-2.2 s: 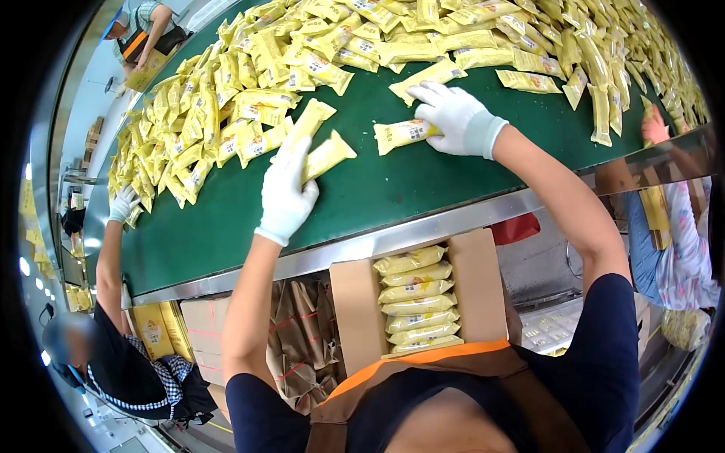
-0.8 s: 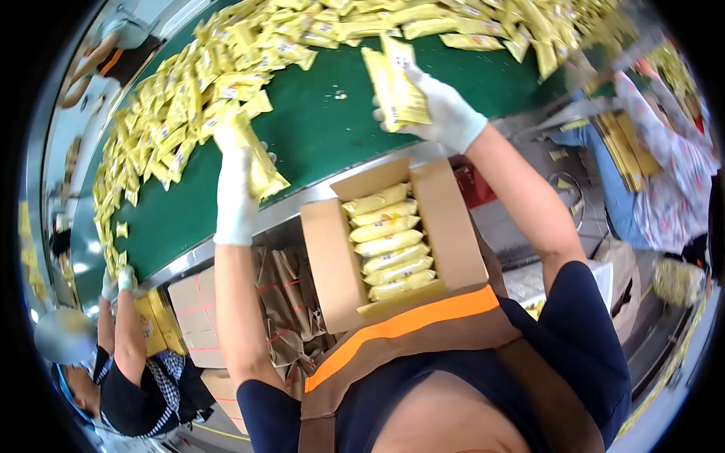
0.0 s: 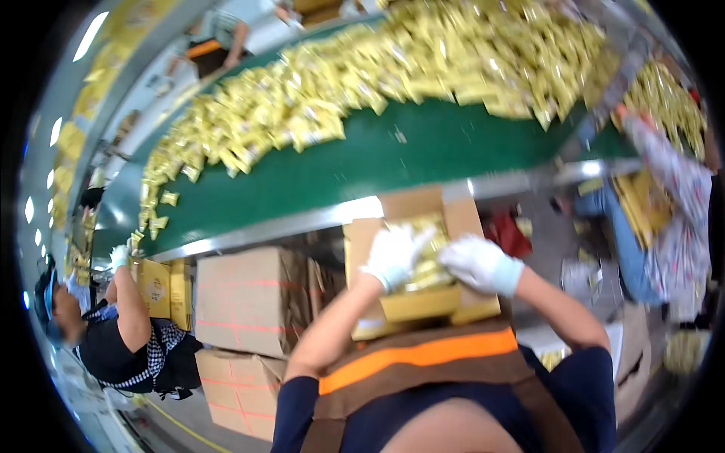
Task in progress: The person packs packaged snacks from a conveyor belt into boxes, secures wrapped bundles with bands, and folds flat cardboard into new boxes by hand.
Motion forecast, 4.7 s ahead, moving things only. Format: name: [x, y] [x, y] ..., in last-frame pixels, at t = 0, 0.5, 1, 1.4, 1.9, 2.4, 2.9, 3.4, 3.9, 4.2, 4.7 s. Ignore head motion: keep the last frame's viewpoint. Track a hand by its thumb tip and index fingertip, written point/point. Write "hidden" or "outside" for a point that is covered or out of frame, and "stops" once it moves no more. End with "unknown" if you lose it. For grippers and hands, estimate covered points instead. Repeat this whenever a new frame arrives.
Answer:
bunch of yellow snack packets: [428, 272] [408, 272] hidden hidden hidden hidden hidden hidden hidden hidden hidden
open yellow carton of snacks: [419, 258] [409, 260] hidden outside hidden hidden hidden hidden hidden hidden hidden
brown paper-wrapped bundle (wrapper): [252, 300] [252, 300] [252, 300] [252, 300] [252, 300] [252, 300] [249, 309] [265, 301] [286, 320] [260, 288] [261, 304]
left hand: [417, 252]/[427, 224] [382, 229]/[382, 207] [393, 271]/[387, 253] [393, 272]/[386, 253] [362, 261]/[338, 245] [332, 325]/[318, 308] [293, 370]/[291, 363] [316, 354]/[319, 342] [302, 313]/[315, 294] [246, 353]/[255, 334] [286, 324]/[262, 314]
right hand: [452, 273]/[440, 263] [456, 258]/[448, 257] unknown

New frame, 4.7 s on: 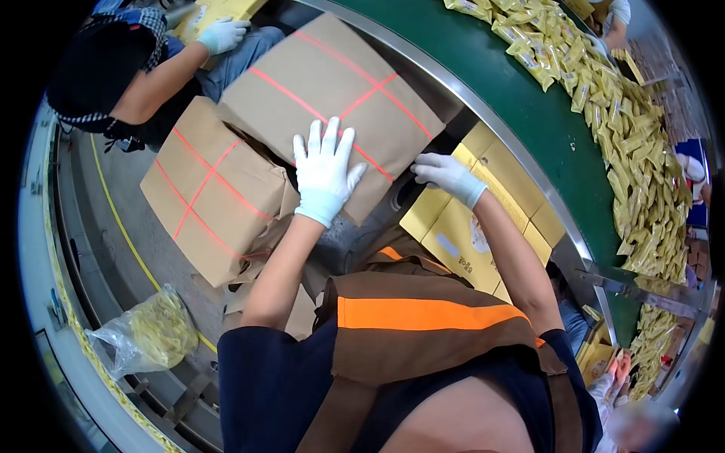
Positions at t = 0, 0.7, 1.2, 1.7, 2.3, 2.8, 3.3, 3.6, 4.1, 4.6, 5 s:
red plastic strap: [368, 77] [351, 72] [334, 62] [333, 66] [333, 30] [334, 49] stops
red plastic strap: [312, 111] [312, 111] [312, 111] [312, 111] [312, 111] [312, 111] [314, 111] [306, 124] [293, 117] [274, 122] [291, 135]
left hand: [358, 161]/[345, 128] [349, 153]/[343, 126] [355, 92]/[359, 72] [365, 78]/[363, 66] [349, 64]/[342, 35] [319, 56]/[311, 31] [309, 105]/[316, 88] [313, 108]/[317, 96] [296, 101]/[296, 76] [290, 108]/[288, 78] [296, 108]/[297, 83]
right hand: [416, 165]/[411, 162] [383, 98]/[383, 93] [380, 93]/[379, 93] [382, 79]/[373, 73] [354, 13]/[354, 10] [362, 111]/[354, 97] [344, 149]/[350, 139] [341, 152]/[345, 137] [326, 127]/[330, 117] [312, 130]/[322, 126] [321, 134]/[326, 127]

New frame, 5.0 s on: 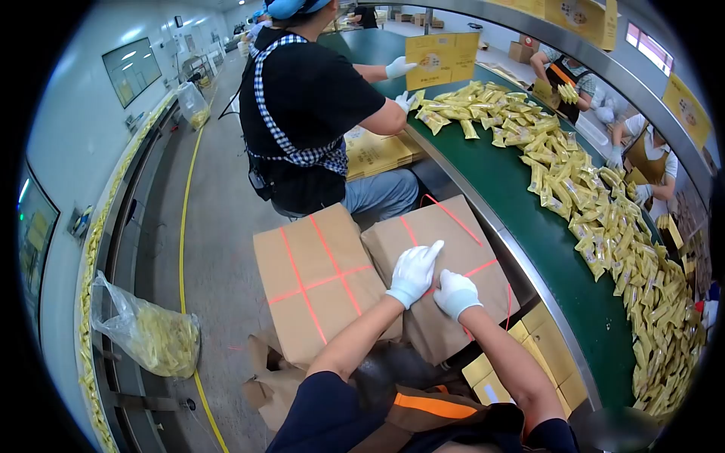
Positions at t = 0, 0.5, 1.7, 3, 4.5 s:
red plastic strap: [436, 283] [446, 288] [467, 285] [472, 231] [472, 231]
red plastic strap: [480, 268] [480, 268] [480, 268] [461, 285] [486, 276]
left hand: [431, 261]/[440, 244] [438, 281]/[444, 276] [446, 282]/[449, 278] [441, 258]/[451, 240] [471, 275]/[479, 248]
right hand: [439, 288]/[442, 284] [464, 275]/[467, 272] [456, 289]/[454, 287] [471, 280]/[465, 277] [484, 274]/[483, 277]

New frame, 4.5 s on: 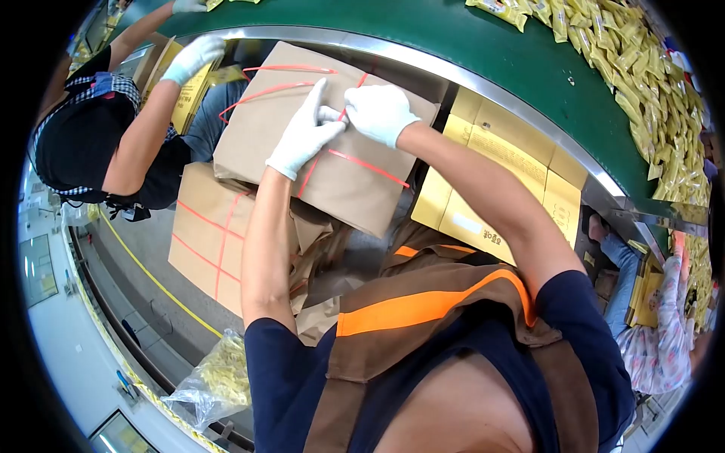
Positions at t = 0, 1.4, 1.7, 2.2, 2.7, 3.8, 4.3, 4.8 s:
brown paper-wrapped bundle (wrapper): [326, 136] [330, 136] [312, 127] [317, 120] [327, 128] [290, 143] [254, 107] [435, 121]
red plastic strap: [343, 114] [239, 148] [239, 148] [239, 148] [239, 148] hidden hidden hidden
left hand: [331, 123]/[323, 83] [275, 165]/[244, 151] [409, 245]/[408, 206] [358, 175]/[367, 156] [345, 170]/[357, 157] [223, 214]/[243, 177] [380, 179]/[351, 147] unknown
right hand: [351, 106]/[356, 107] [425, 112]/[405, 112] [379, 67]/[355, 68] [343, 35]/[324, 46] [406, 107]/[390, 99] [295, 207]/[275, 145] unknown

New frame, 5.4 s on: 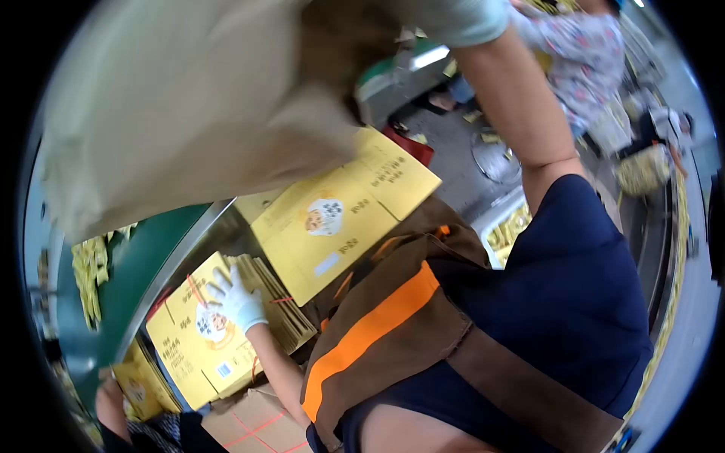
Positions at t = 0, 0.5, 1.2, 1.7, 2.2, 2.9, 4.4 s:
brown paper-wrapped bundle (wrapper): [215, 108] [523, 153] [613, 301] hidden hidden hidden hidden
stack of flat yellow cartons: [221, 331] [221, 331] [221, 331] [221, 331] [221, 331] [216, 329] [197, 341]
left hand: [256, 295]/[232, 267] [251, 294]/[231, 266] [253, 289]/[234, 263] [261, 283]/[238, 260] [264, 309]/[228, 303] [259, 316]/[223, 309] [176, 373]/[177, 372]

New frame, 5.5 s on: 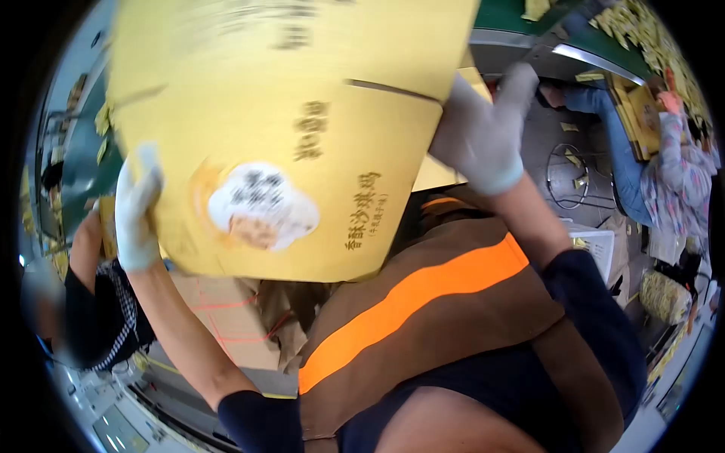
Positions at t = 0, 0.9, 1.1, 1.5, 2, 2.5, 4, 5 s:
stack of flat yellow cartons: [283, 147] [413, 131] [398, 133] [401, 132] [439, 151] stops
single yellow folding carton: [283, 147] [413, 127] [398, 130] [401, 131] [379, 53] [424, 48] [540, 42] [476, 104]
left hand: [142, 177]/[148, 143] [319, 128]/[331, 128] [320, 136]/[321, 121] [327, 137]/[313, 120] [284, 99]/[284, 80] [291, 62]/[251, 33] outside [490, 51]/outside
right hand: [531, 68]/[403, 42] [483, 113]/[464, 104] [471, 110]/[473, 95] [482, 119]/[482, 92] [496, 28]/outside outside [620, 144]/[606, 137] [542, 82]/[526, 63]

